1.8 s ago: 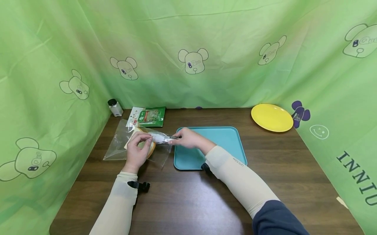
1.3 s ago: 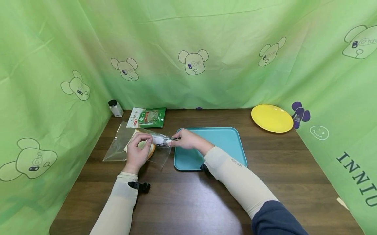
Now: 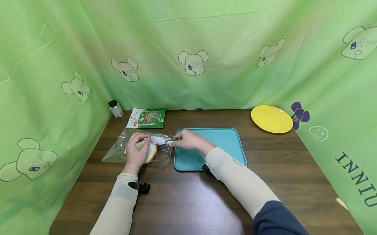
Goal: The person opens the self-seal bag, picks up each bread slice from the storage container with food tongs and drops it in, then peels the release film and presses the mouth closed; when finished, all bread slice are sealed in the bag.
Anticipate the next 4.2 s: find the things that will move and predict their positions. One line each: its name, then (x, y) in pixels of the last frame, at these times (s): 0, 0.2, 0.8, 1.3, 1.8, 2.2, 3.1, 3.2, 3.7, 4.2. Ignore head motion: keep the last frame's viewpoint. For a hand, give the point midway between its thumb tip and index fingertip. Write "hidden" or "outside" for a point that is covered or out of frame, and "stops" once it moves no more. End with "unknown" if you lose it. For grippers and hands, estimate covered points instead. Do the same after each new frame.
white-tipped food tongs: (165, 140) (166, 140) (170, 141) (176, 141) (185, 136) (197, 133) (226, 130) (228, 129) (240, 129) (256, 130)
right hand: (172, 141) (172, 141) (177, 143) (184, 144) (193, 140) (205, 136) (231, 135) (233, 135) (245, 134) (260, 136)

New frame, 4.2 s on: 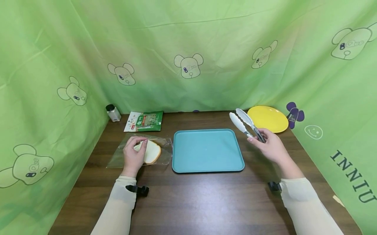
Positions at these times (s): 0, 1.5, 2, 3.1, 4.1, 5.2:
white-tipped food tongs: (252, 130) (266, 150) (267, 151) (266, 154) stops
left hand: (148, 140) (147, 140) (148, 140) (148, 140) (148, 140) (155, 142)
right hand: (256, 136) (270, 146) (271, 149) (269, 153) (273, 148) (248, 136)

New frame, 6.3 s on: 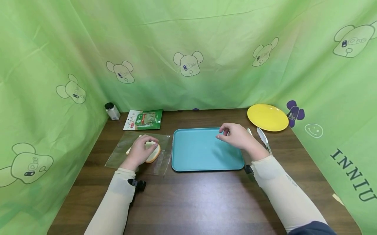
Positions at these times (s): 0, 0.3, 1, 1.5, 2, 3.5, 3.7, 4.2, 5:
left hand: (159, 143) (160, 140) (165, 138) (167, 137) (163, 138) (160, 136) stops
right hand: (221, 136) (216, 134) (202, 134) (197, 137) (191, 138) (167, 135) (167, 135) (169, 134) (171, 135)

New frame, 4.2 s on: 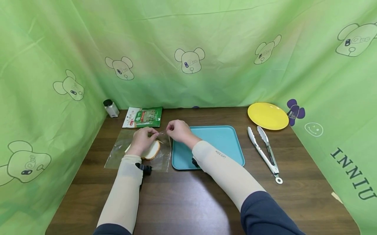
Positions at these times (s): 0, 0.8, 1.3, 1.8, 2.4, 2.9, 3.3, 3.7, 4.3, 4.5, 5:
thin release film strip: (170, 151) (170, 152) (170, 151) (170, 151) (169, 151) (169, 149) (171, 150) (171, 149) (172, 148) (173, 147) (181, 146)
right hand: (169, 131) (171, 133) (172, 133) (173, 133) (176, 134) (179, 135) (182, 136) (183, 136) (188, 137) (190, 137) (196, 140)

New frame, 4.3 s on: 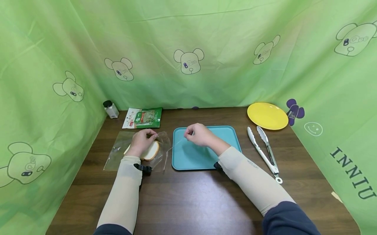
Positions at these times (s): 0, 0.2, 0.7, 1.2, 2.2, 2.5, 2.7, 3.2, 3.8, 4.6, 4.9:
thin release film strip: (172, 148) (173, 148) (181, 146) (188, 151) (200, 168) (205, 173) (209, 175) (210, 172) stops
left hand: (158, 135) (158, 135) (158, 135) (158, 135) (158, 135) (158, 135) (158, 135) (158, 135) (157, 135) (155, 132) (153, 129)
right hand: (187, 137) (189, 138) (196, 140) (204, 144) (222, 157) (229, 166) (233, 169) (238, 172) (240, 174) (238, 169) (235, 169)

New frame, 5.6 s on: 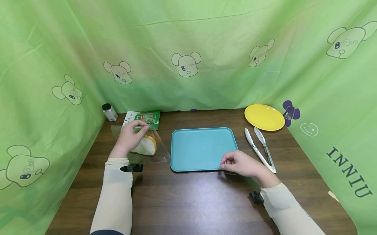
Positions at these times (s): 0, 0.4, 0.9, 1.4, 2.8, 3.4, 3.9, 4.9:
clear self-seal bag: (140, 144) (141, 141) (155, 140) (167, 138) (199, 148) (200, 154) stops
bread slice: (144, 145) (148, 142) (158, 141) (168, 141) (208, 156) (208, 167) stops
left hand: (149, 127) (147, 125) (151, 120) (157, 117) (168, 136) (176, 139) (176, 133) (176, 131)
right hand: (225, 169) (220, 167) (213, 157) (202, 149) (234, 141) (232, 141) (233, 136) (234, 136)

